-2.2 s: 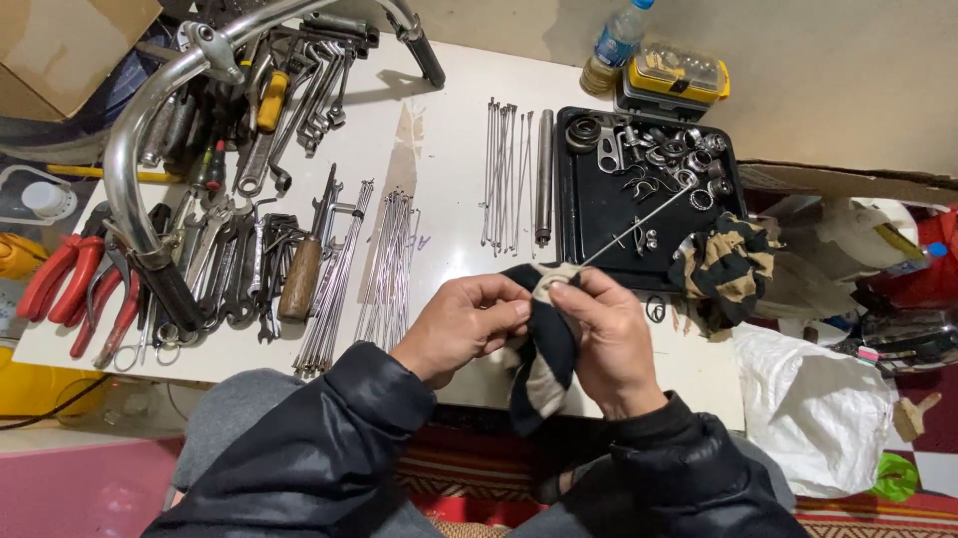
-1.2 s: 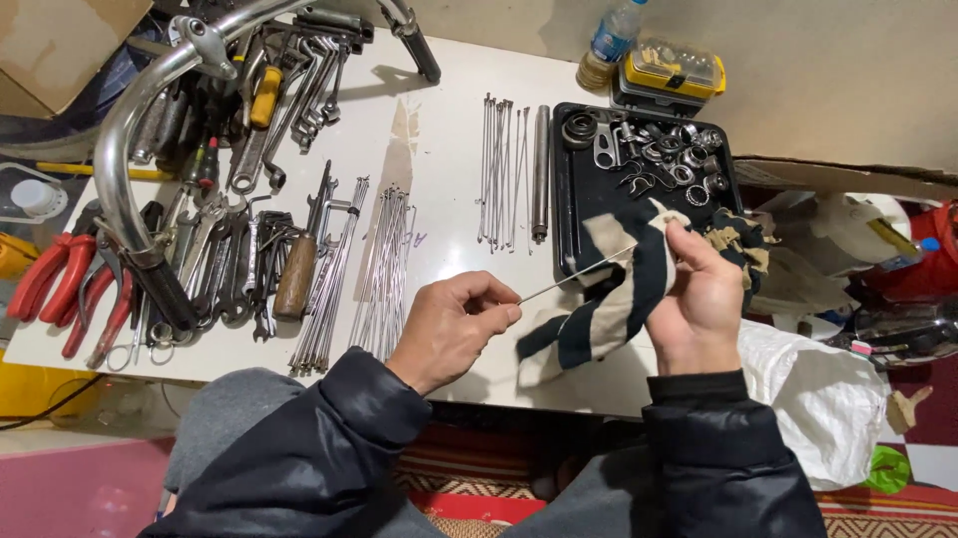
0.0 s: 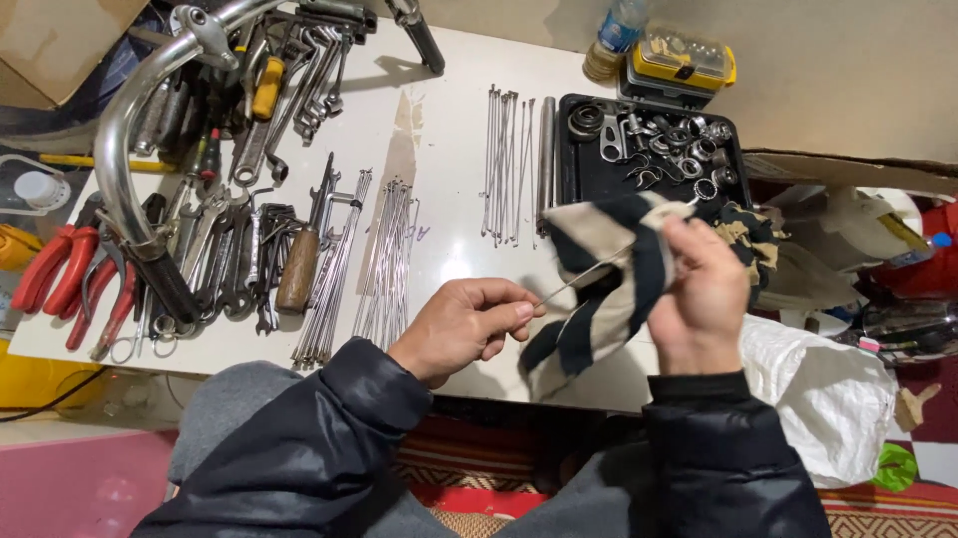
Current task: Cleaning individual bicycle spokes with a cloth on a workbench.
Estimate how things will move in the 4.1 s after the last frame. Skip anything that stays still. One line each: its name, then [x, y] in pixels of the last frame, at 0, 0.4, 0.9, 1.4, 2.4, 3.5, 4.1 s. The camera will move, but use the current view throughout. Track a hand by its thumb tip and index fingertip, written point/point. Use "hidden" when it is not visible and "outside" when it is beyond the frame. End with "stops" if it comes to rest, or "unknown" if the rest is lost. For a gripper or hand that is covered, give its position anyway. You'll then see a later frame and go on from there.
black and beige striped cloth: [611, 287] [546, 333] [560, 320] [616, 286] [571, 313] [535, 332] [624, 280]
thin metal bicycle spoke: [611, 263] [615, 236] [616, 242] [607, 258] [606, 249] [602, 249] [594, 257]
left hand: [529, 308]/[541, 307] [526, 297]/[539, 300] [525, 301]/[529, 292] [523, 306]/[523, 294] [525, 305]/[534, 304] [524, 305]/[522, 291] [495, 299]/[499, 290]
right hand: [667, 220]/[680, 250] [559, 282]/[563, 280] [561, 258]/[574, 266] [645, 218]/[653, 244] [604, 239]/[613, 251] [540, 281]/[551, 289] [675, 219]/[682, 224]

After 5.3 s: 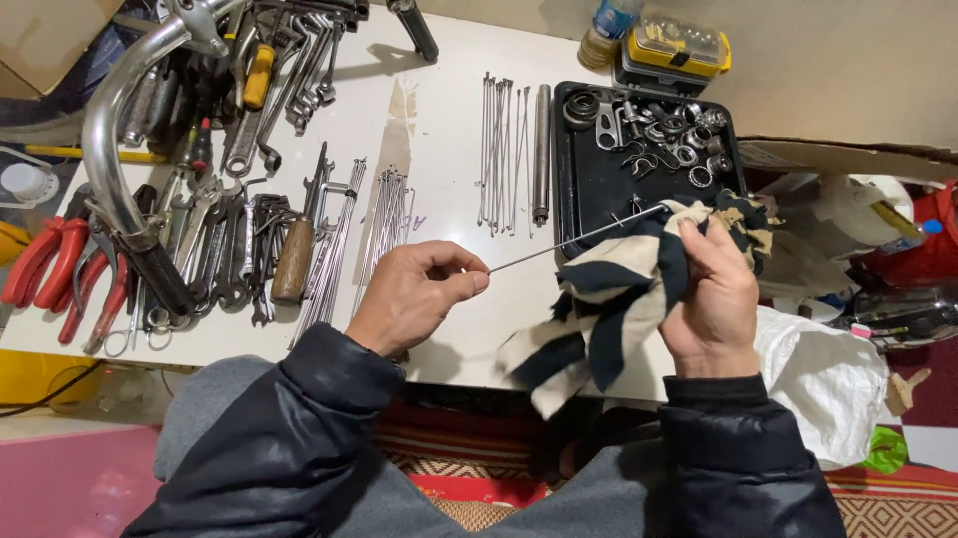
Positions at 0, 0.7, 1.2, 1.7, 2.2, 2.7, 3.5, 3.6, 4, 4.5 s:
black and beige striped cloth: [611, 302] [568, 295] [616, 279] [578, 302] [549, 324] [610, 287] [614, 283] [577, 302] [600, 285] [562, 311]
thin metal bicycle spoke: [581, 238] [592, 244] [609, 257] [600, 246] [605, 231] [607, 255] [606, 254] [611, 240] [600, 247] [607, 237]
left hand: [481, 280]/[484, 271] [508, 291]/[509, 282] [519, 312]/[521, 304] [523, 303]/[532, 300] [525, 296]/[533, 299] [514, 308]/[527, 307] [510, 308]/[513, 300] [517, 301]/[519, 291] [504, 300]/[504, 290] [516, 299]/[524, 296]
right hand: [682, 225]/[679, 213] [634, 236]/[617, 234] [681, 206]/[670, 219] [612, 226]/[609, 232] [563, 263]/[560, 274] [670, 203]/[662, 211] [668, 211]/[672, 243] [589, 231]/[599, 252] [666, 198]/[664, 218] [577, 243]/[581, 242]

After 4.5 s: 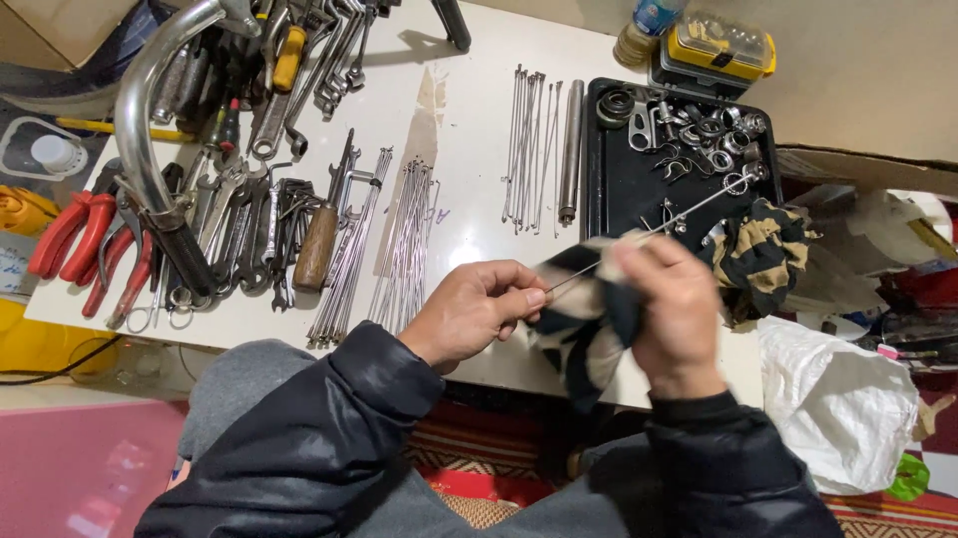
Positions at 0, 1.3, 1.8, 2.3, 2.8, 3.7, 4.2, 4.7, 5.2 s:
black and beige striped cloth: [590, 314] [577, 316] [557, 276] [558, 282] [553, 297] [549, 265] [535, 292] [563, 274] [579, 263]
thin metal bicycle spoke: [641, 239] [615, 262] [524, 365] [506, 199] [525, 187] [449, 181] [493, 176] [501, 179] [522, 181]
left hand: [541, 297]/[549, 295] [545, 273]/[542, 261] [568, 331]/[546, 350] [521, 260]/[513, 244] [545, 263]/[538, 262] [494, 217]/[491, 216] [535, 242]/[533, 234] [534, 248]/[529, 240] [543, 278]/[524, 253]
right hand: [611, 244]/[615, 243] [577, 271]/[581, 271] [543, 307]/[540, 279] [598, 259]/[598, 240] [594, 274]/[588, 251] [630, 254]/[615, 271] [587, 252]/[542, 262] [635, 249]/[625, 252] [640, 252]/[633, 237]

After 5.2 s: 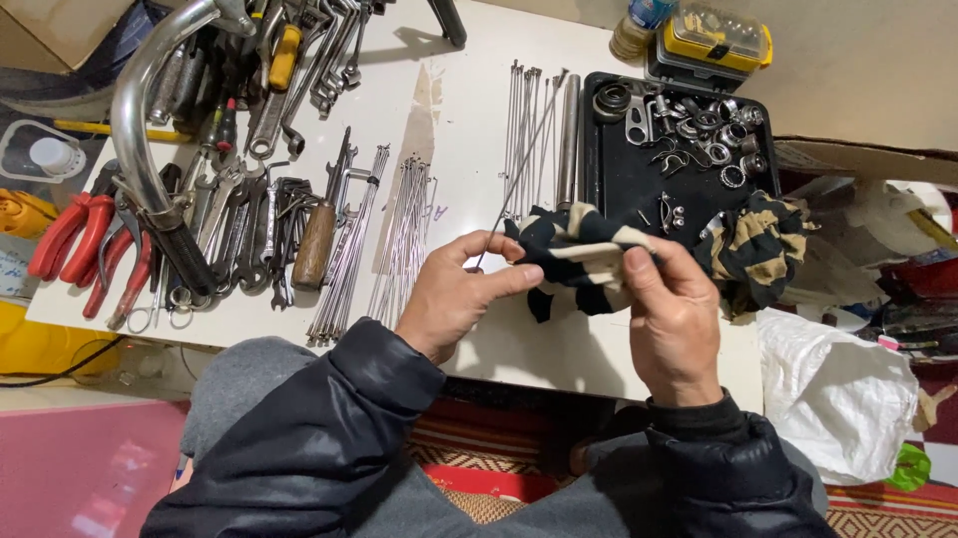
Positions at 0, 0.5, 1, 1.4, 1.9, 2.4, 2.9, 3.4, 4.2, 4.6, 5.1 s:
black and beige striped cloth: [576, 260] [545, 286] [561, 292] [534, 315] [529, 294] [557, 268] [532, 324] [555, 277] [571, 274] [645, 255] [577, 283]
thin metal bicycle spoke: [518, 179] [553, 192] [539, 184] [529, 186] [499, 177] [457, 156] [468, 173] [599, 212] [620, 216] [660, 239] [649, 206]
left hand: [540, 276]/[521, 251] [532, 279]/[540, 246] [539, 246]/[527, 265] [535, 242]/[515, 282] [522, 225]/[516, 269] [475, 198]/[478, 240] [484, 212]/[482, 242] [542, 270]/[552, 266] [550, 291]/[557, 289] [551, 325]/[557, 322] [562, 299]/[574, 288]
right hand: [637, 249]/[629, 234] [567, 295]/[572, 248] [610, 286]/[606, 294] [560, 286]/[554, 282] [526, 319]/[536, 304] [669, 267]/[667, 271] [555, 362]/[572, 363] [569, 290]/[579, 271] [609, 232]/[602, 211] [711, 192]/[712, 169] [627, 233]/[622, 212]

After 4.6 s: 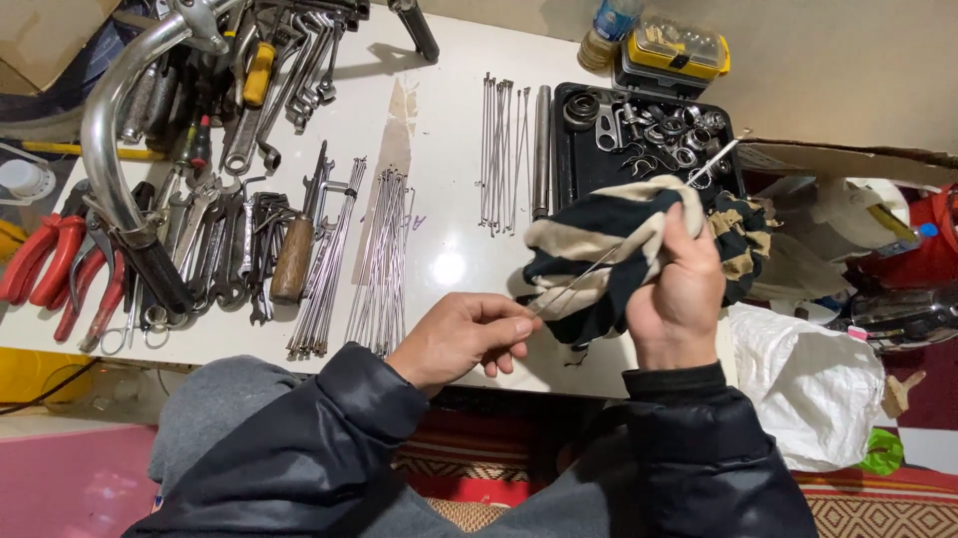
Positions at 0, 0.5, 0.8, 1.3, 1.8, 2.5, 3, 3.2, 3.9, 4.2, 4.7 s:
black and beige striped cloth: [614, 254] [552, 284] [651, 249] [565, 277] [616, 258] [622, 260] [616, 257] [630, 263] [643, 261] [552, 293] [620, 270]
thin metal bicycle spoke: [629, 239] [616, 207] [624, 271] [624, 213] [621, 272] [624, 273] [622, 272] [626, 275] [628, 289] [599, 219] [618, 294]
left hand: [528, 326]/[535, 323] [537, 299]/[549, 289] [536, 341]/[552, 349] [534, 315]/[538, 308] [542, 340]/[558, 345] [547, 343]/[560, 350] [550, 343]/[561, 348] [559, 346]/[563, 344] [565, 363]/[572, 372] [547, 310]/[547, 307] [566, 369]/[570, 370]
right hand: [671, 192]/[671, 171] [597, 234]/[591, 214] [715, 188]/[710, 171] [620, 222]/[617, 205] [680, 202]/[674, 176] [697, 201]/[688, 180] [687, 204]/[682, 186] [705, 211]/[701, 195] [702, 198]/[702, 197] [581, 245]/[575, 232] [686, 212]/[676, 194]

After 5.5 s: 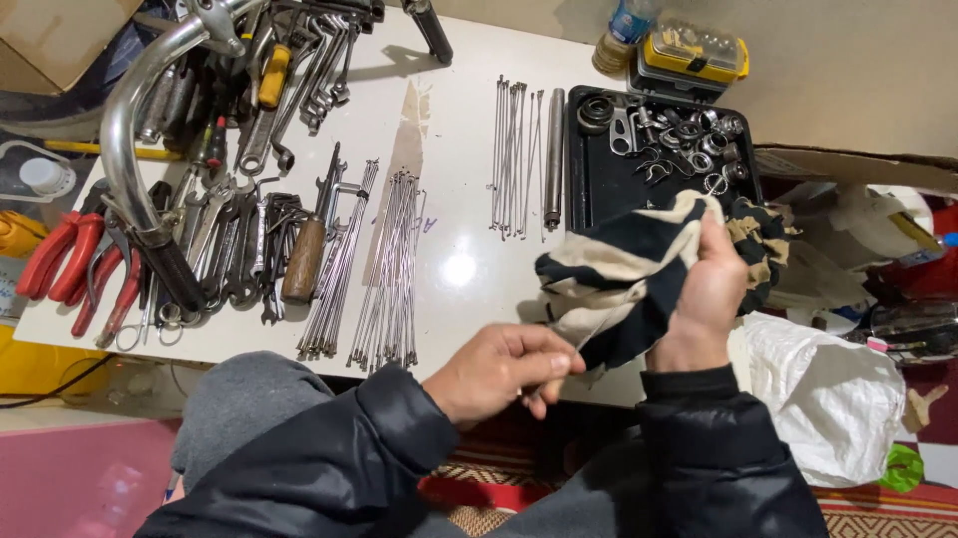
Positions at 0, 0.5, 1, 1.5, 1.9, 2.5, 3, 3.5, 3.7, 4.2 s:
black and beige striped cloth: [629, 275] [639, 270] [589, 291] [576, 293] [650, 269] [639, 268] [645, 267] [631, 275] [638, 273] [625, 280]
thin metal bicycle spoke: [629, 299] [632, 297] [629, 259] [634, 224] [641, 298] [633, 296] [635, 299] [628, 321] stops
left hand: [567, 362]/[582, 364] [571, 369]/[568, 364] [567, 361]/[563, 350] [564, 330]/[568, 331] [573, 372]/[584, 377] [579, 375]/[581, 375] [575, 377]/[567, 386] [588, 402]/[601, 406] [586, 398]/[576, 402] [587, 401]/[599, 401]
right hand: [703, 214]/[677, 200] [711, 199]/[696, 192] [658, 228]/[647, 216] [630, 240]/[622, 224] [731, 197]/[724, 176] [711, 202]/[701, 187] [709, 203]/[722, 194] [695, 195]/[697, 191] [695, 199]/[707, 204] [684, 208]/[683, 190]

